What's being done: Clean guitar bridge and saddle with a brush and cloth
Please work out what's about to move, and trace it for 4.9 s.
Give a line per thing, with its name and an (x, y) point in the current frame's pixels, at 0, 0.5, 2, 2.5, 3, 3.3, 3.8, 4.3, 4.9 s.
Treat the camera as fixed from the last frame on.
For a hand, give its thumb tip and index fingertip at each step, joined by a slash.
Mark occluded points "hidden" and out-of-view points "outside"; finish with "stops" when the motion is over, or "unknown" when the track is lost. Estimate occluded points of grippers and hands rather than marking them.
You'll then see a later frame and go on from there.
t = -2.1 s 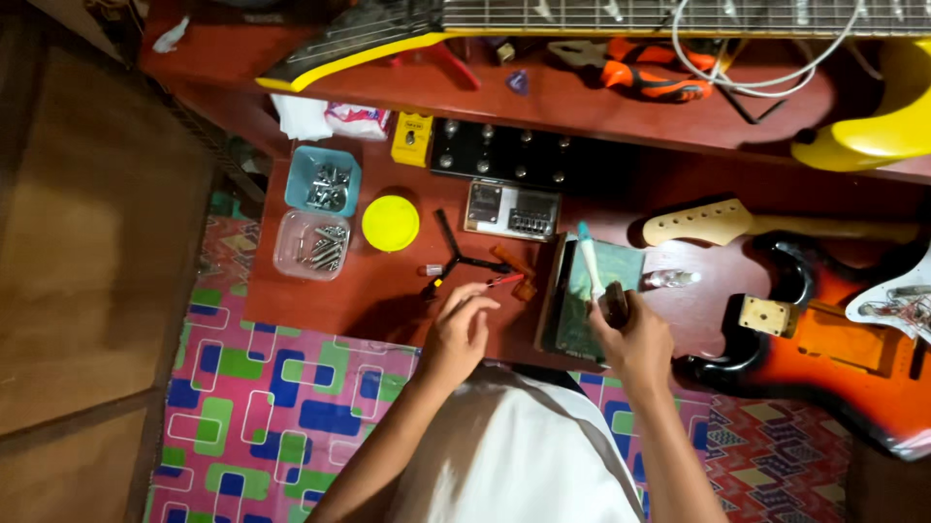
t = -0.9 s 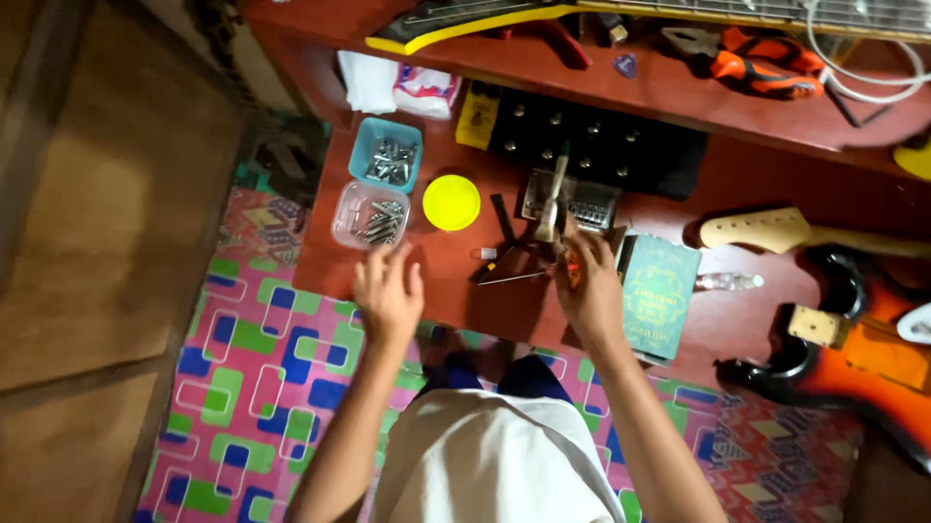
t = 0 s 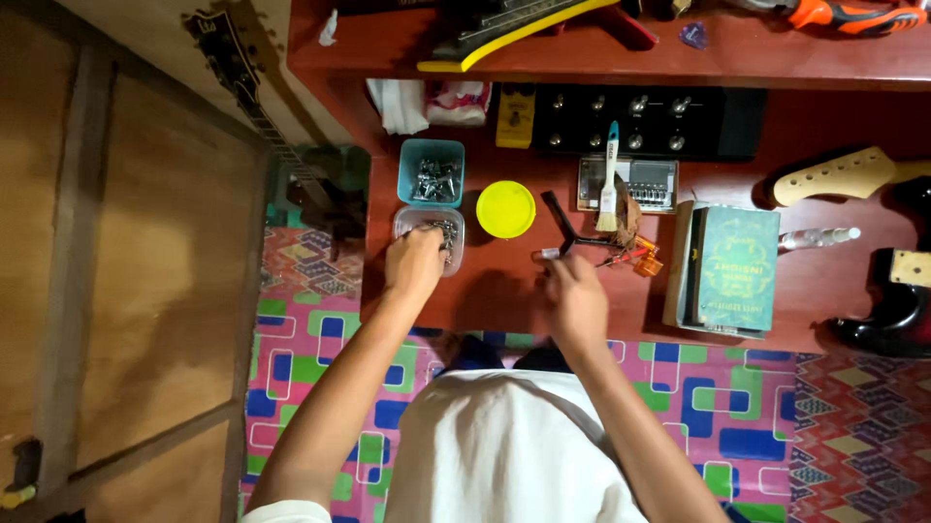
small white paintbrush with teal tip: (610, 180) (610, 180) (610, 180) (610, 180) (612, 182) (609, 188) (680, 262) (715, 291) (697, 301)
small metal spring: hidden hidden (563, 271) (545, 281) (552, 260) (567, 253) (635, 259) (666, 261) (651, 270)
left hand: (442, 254)/(440, 249) (428, 257)/(426, 255) (574, 275)/(561, 269) (555, 288)/(545, 279) (560, 269)/(552, 259) (577, 265)/(565, 253) (640, 269)/(646, 261) (670, 268)/(679, 239) (650, 283)/(652, 248)
right hand: (538, 286)/(542, 263) (453, 238)/(459, 238) (635, 245)/(639, 229) (640, 258)/(637, 231) (616, 197)/(607, 196) (646, 206)/(637, 191) (729, 285)/(710, 262) (778, 320)/(765, 309) (748, 316)/(747, 323)

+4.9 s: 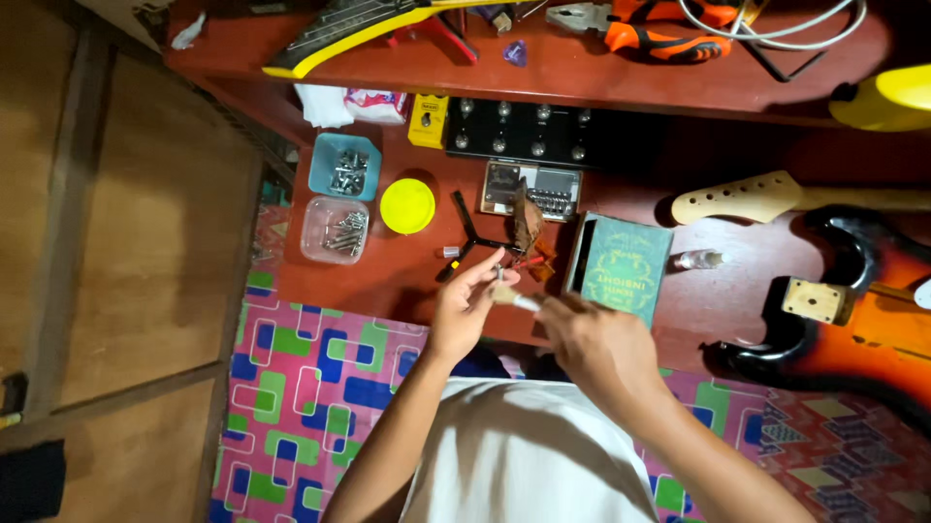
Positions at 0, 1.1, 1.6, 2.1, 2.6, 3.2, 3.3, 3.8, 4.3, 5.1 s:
small white paintbrush with teal tip: (529, 305) (452, 305) (492, 286) (500, 273) stops
brown cloth: (527, 221) (527, 221) (527, 221) (527, 221) (527, 221) (527, 221) (527, 221) (527, 221) (527, 221) (501, 238)
small clear spray bottle: (697, 260) (697, 260) (697, 260) (697, 260) (669, 280) (574, 283) (573, 280) (557, 286) (713, 263) (709, 269)
small metal spring: (499, 272) (446, 264) (456, 263) (509, 259) (567, 254) (554, 260) (548, 258) (527, 262) (455, 260) (483, 235)
left hand: (497, 284)/(502, 251) (448, 274)/(453, 255) (455, 269)/(457, 247) (506, 266)/(509, 238) (566, 257)/(563, 225) (551, 267)/(549, 228) (546, 271)/(541, 231) (531, 281)/(531, 243) (459, 260)/(457, 242) (487, 244)/(483, 237)
right hand: (552, 323)/(555, 329) (467, 337)/(474, 336) (503, 321)/(502, 297) (651, 269)/(695, 264) (660, 283)/(701, 242) (563, 296)/(562, 261) (562, 301)/(565, 256) (551, 302)/(542, 255) (709, 257)/(725, 256) (482, 260)/(482, 255)

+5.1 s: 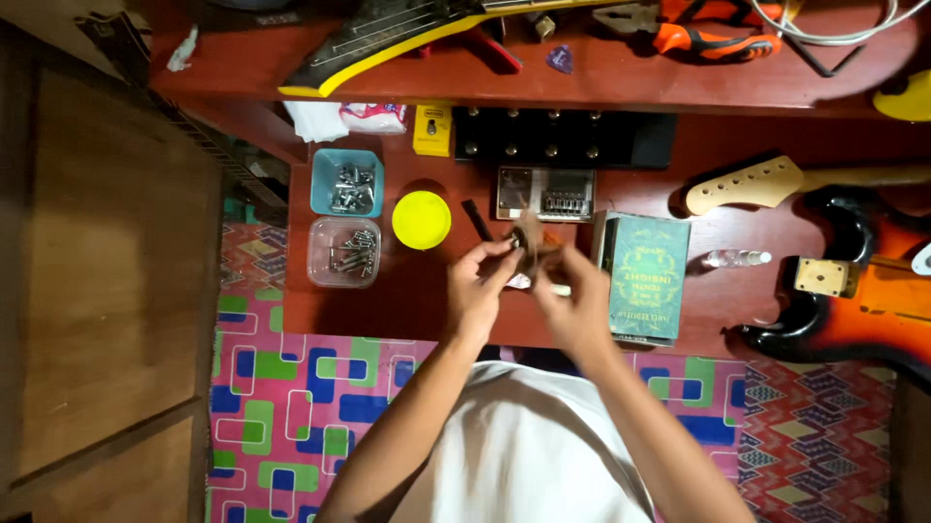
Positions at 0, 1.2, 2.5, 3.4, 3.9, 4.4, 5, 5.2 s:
brown cloth: (531, 244) (579, 316) (568, 298) (550, 295) (535, 311) (466, 310) (496, 227) (496, 227)
small metal spring: (515, 243) (574, 285) (562, 284) (542, 281) (526, 288) (431, 276) (419, 274) (415, 273)
left hand: (520, 252)/(514, 245) (580, 296)/(579, 281) (585, 290)/(579, 280) (551, 290)/(551, 290) (522, 270)/(535, 256) (431, 282)/(432, 273) (416, 289)/(417, 276) (410, 283)/(412, 270)
right hand: (530, 272)/(530, 266) (605, 328)/(597, 303) (588, 303)/(584, 288) (544, 314)/(553, 312) (534, 302)/(530, 305) (464, 322)/(467, 311) (486, 225)/(488, 215) (497, 265)/(504, 235)

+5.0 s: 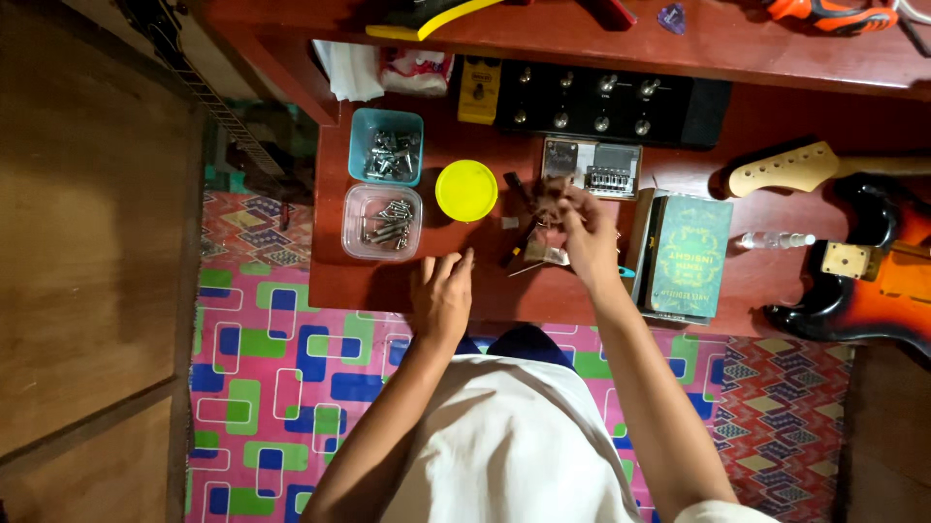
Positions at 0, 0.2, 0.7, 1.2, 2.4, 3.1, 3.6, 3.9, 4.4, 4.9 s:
small white paintbrush with teal tip: (570, 260) (570, 260) (570, 260) (591, 258) (667, 295) (828, 265) (792, 272) (774, 279) (707, 303) (590, 321)
small metal spring: (473, 250) (467, 249) (454, 247) stops
small metal spring: hidden hidden hidden hidden (611, 264) (715, 272) (689, 260) (650, 265) (592, 254) (539, 258)
left hand: (471, 265)/(473, 252) (467, 259)/(471, 246) (393, 233)/(399, 231) (391, 237)/(400, 231) (606, 277)/(626, 252) (715, 276)/(714, 259) (696, 268)/(686, 265) (658, 275)/(650, 263) (602, 273)/(594, 250) (545, 271)/(548, 255)
right hand: (555, 201)/(554, 191) (560, 243)/(569, 213) (588, 270)/(588, 253) (603, 280)/(609, 271) (690, 341)/(676, 301) (857, 296)/(840, 254) (819, 303)/(793, 266) (795, 312)/(779, 274) (737, 349)/(715, 324) (609, 373)/(609, 338)

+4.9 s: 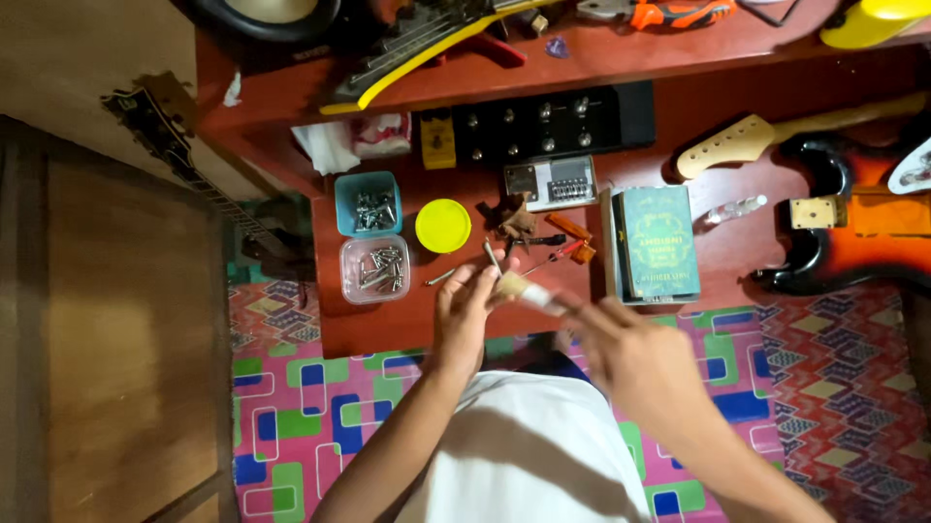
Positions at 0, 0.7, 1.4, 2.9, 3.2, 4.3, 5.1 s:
small white paintbrush with teal tip: (541, 298) (608, 267) (603, 283) (558, 255) stops
small clear spray bottle: (735, 209) (735, 209) (735, 209) (734, 207) (730, 219) (653, 268) (667, 244)
small metal spring: (492, 257) (551, 254) (553, 271) (600, 224) (650, 220) (638, 246) (632, 235)
left hand: (498, 267)/(501, 254) (564, 265)/(559, 256) (555, 282)/(546, 281) (612, 234)/(597, 219) (665, 224)/(641, 198) (658, 251)/(629, 234) (652, 240)/(632, 234)
right hand: (574, 343)/(567, 312) (659, 274)/(636, 269) (652, 289)/(619, 269) (724, 207)/(777, 175) (746, 209)/(763, 179) (675, 262)/(655, 236) (691, 227)/(682, 197)

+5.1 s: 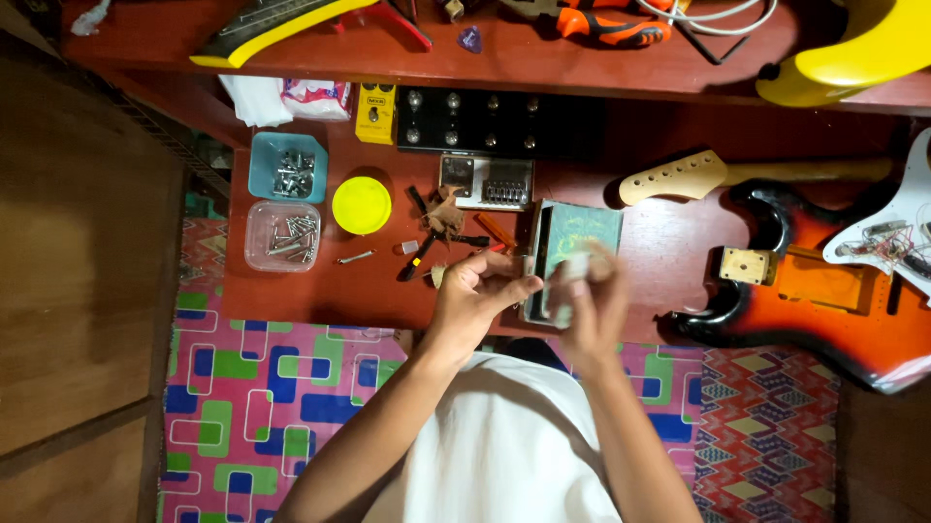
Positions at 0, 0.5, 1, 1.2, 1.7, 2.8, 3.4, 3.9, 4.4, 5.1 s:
brown cloth: (444, 214) (444, 214) (448, 221) (463, 209) (487, 264) (543, 284) (490, 297) (448, 300) (446, 283) (512, 268)
small clear spray bottle: (567, 285) (669, 250) (662, 256) stops
small metal spring: (527, 270) (414, 264) (398, 259) (398, 250) (462, 252) (556, 283) (479, 285) (408, 302) (434, 280) hidden
left hand: (542, 281)/(529, 269) (426, 271)/(411, 271) (407, 270)/(397, 264) (412, 260)/(399, 252) (472, 266)/(468, 258) (538, 282)/(530, 278) (446, 291)/(437, 290) (375, 309)/(385, 292) (399, 268)/(409, 260) (503, 246)/(506, 242)
right hand: (580, 277)/(582, 242) (660, 242)/(680, 241) (424, 222)/(458, 189) (441, 196)/(450, 192) (466, 289)/(465, 282) (576, 296)/(575, 280) (525, 303)/(517, 297) (437, 312)/(461, 308) (446, 301)/(452, 280) (535, 266)/(540, 251)

